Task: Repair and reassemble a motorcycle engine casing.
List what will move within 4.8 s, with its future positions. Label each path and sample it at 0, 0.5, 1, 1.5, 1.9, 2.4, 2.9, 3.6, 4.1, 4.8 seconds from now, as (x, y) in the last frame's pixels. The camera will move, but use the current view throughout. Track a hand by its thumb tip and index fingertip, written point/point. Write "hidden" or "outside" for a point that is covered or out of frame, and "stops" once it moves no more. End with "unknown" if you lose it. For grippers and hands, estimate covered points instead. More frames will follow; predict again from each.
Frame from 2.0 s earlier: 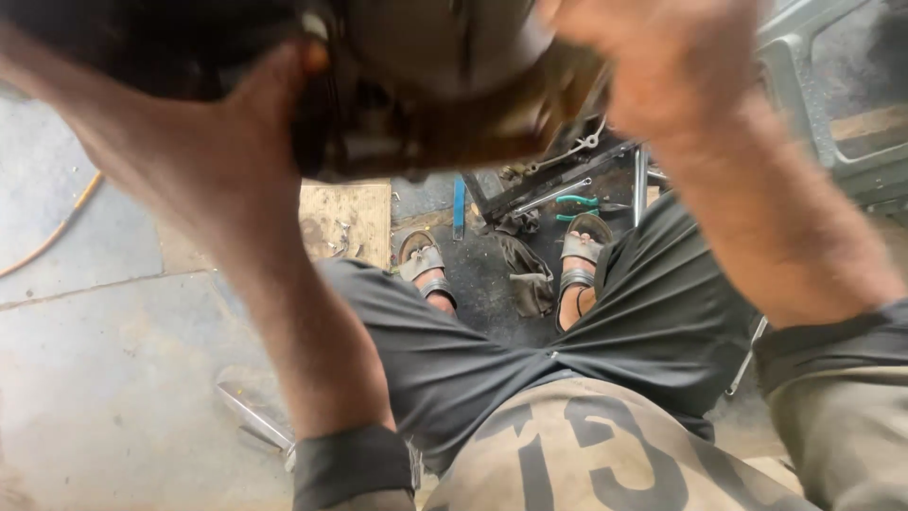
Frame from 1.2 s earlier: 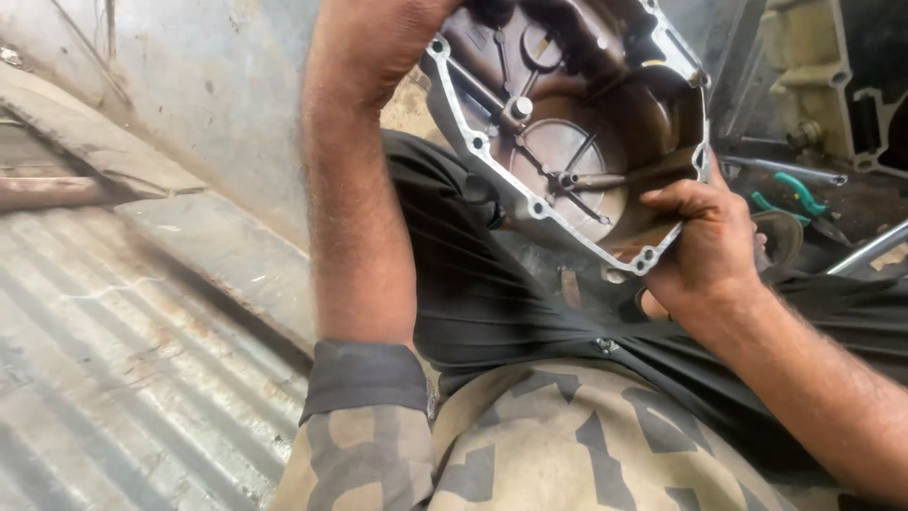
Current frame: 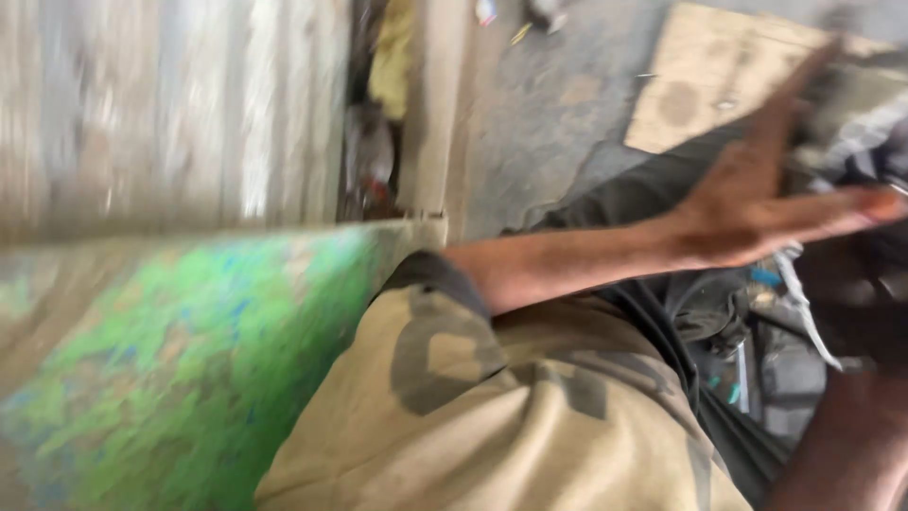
silver Kawasaki engine clutch cover: (858, 227) (840, 436) (878, 443) outside outside outside outside outside outside outside
left hand: (881, 225)/(820, 67) (896, 452)/(873, 285) outside outside outside/(905, 69) outside outside outside outside outside

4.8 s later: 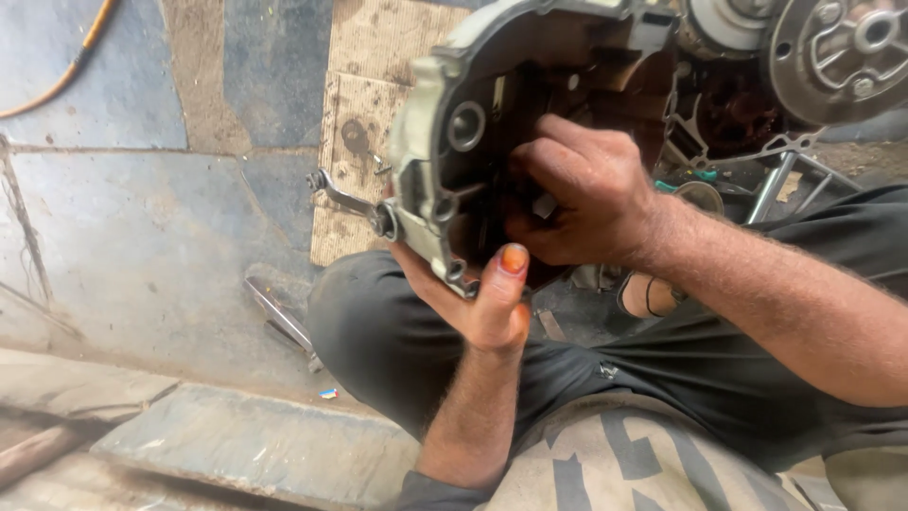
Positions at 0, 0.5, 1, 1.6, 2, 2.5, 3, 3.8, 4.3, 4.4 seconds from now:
silver Kawasaki engine clutch cover: (525, 128) (490, 176) (506, 186) (512, 156) (543, 141) (399, 184) (421, 182) outside outside outside
left hand: (512, 253)/(400, 180) (398, 278)/(396, 212) (380, 255)/(392, 189) (408, 238)/(413, 183) (436, 261)/(406, 171) (338, 276)/(323, 179) (350, 274)/(339, 177) outside outside outside
right hand: (514, 197)/(520, 161) (683, 166)/(698, 107) (709, 241)/(659, 39) (644, 208)/(666, 13) (662, 181)/(640, 120) (575, 267)/(597, 35) (585, 220)/(576, 57) unknown

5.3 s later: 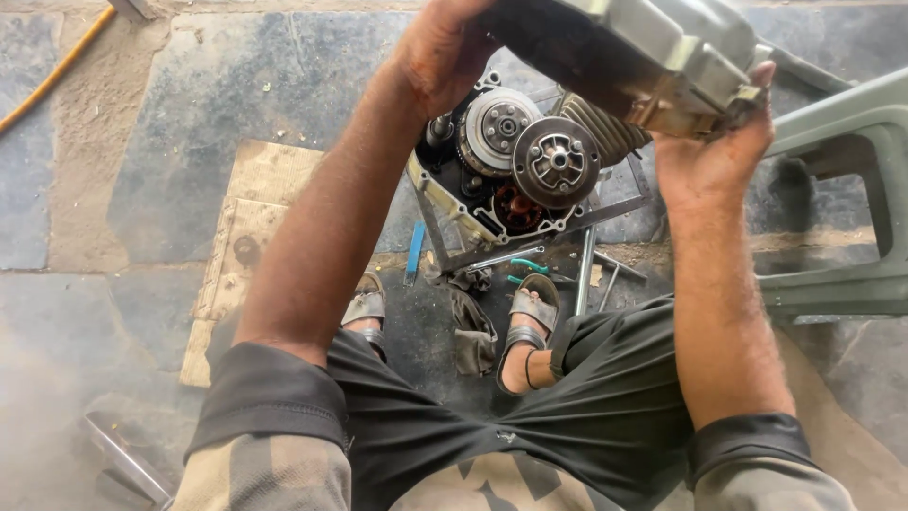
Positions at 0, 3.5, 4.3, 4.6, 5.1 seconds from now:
silver Kawasaki engine clutch cover: (624, 57) (543, 126) (548, 113) stops
right hand: (766, 79)/(716, 39) (615, 193)/(664, 140) (606, 182)/(660, 124) (607, 179)/(656, 123) (614, 173)/(658, 114)

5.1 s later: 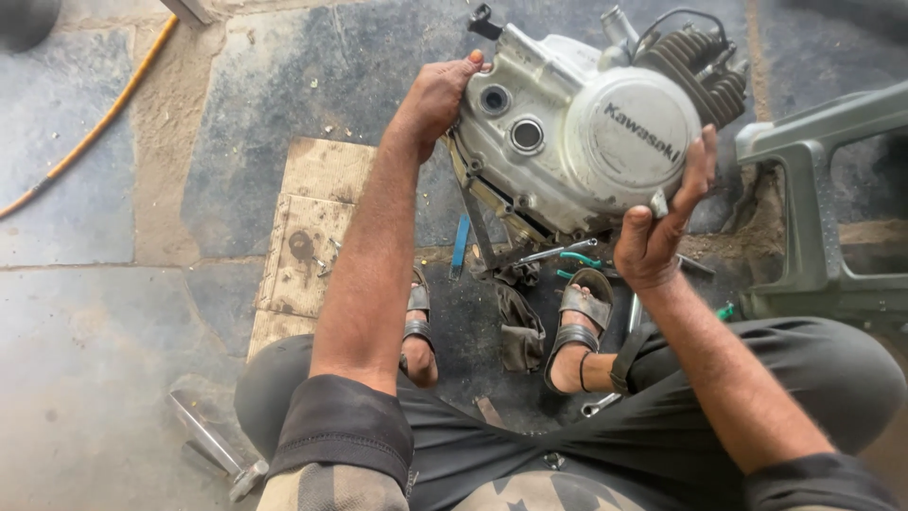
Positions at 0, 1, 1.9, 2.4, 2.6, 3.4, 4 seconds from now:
silver Kawasaki engine clutch cover: (575, 135) (575, 150) (572, 147) (577, 143) (576, 139) (571, 160) (570, 152)
left hand: (472, 56)/(493, 71) (474, 64)/(486, 95) (477, 60)/(488, 73) (475, 63)/(495, 90) (473, 63)/(492, 88) (466, 84)/(471, 92) (475, 73)/(486, 83)
right hand: (644, 210)/(701, 143) (633, 198)/(691, 137) (649, 199)/(697, 140) (661, 185)/(690, 132) (656, 186)/(687, 134) (650, 193)/(673, 146) (650, 191)/(673, 139)

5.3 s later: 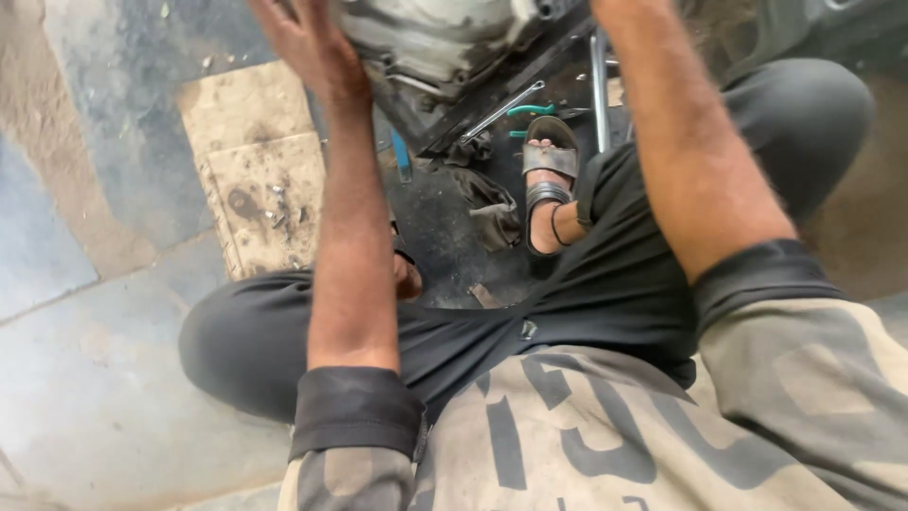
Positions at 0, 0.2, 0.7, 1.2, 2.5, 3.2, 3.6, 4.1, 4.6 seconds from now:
silver Kawasaki engine clutch cover: (447, 35) (431, 20) (422, 50) (468, 31) outside (465, 15) (476, 11) (466, 47) (471, 24)
left hand: outside outside outside (271, 16)/(303, 35) outside unknown
right hand: (693, 24)/outside (734, 49)/outside (751, 43)/outside outside (493, 101)/outside (567, 39)/outside (570, 36)/outside (564, 47)/outside (554, 54)/outside

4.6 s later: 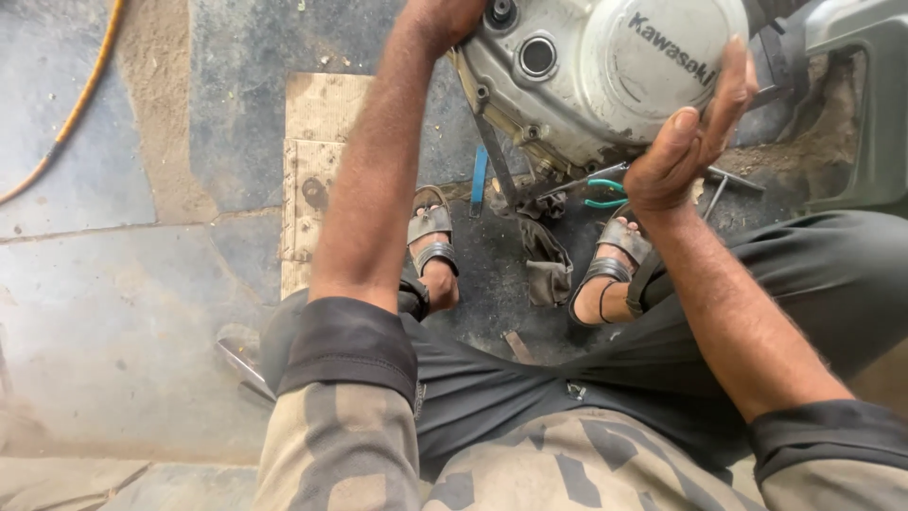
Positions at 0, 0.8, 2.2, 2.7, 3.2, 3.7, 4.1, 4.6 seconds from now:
silver Kawasaki engine clutch cover: (599, 68) (590, 53) (508, 51) (507, 55) (494, 60) (541, 49) (569, 50) (586, 48)
left hand: outside outside (427, 93)/(388, 70) (447, 58)/(396, 48) (427, 51)/(399, 61) (438, 49)/(406, 26) outside outside
right hand: (686, 122)/(730, 57) (644, 115)/(742, 31) (540, 92)/outside (483, 42)/outside outside outside (624, 157)/outside (618, 165)/(756, 28)

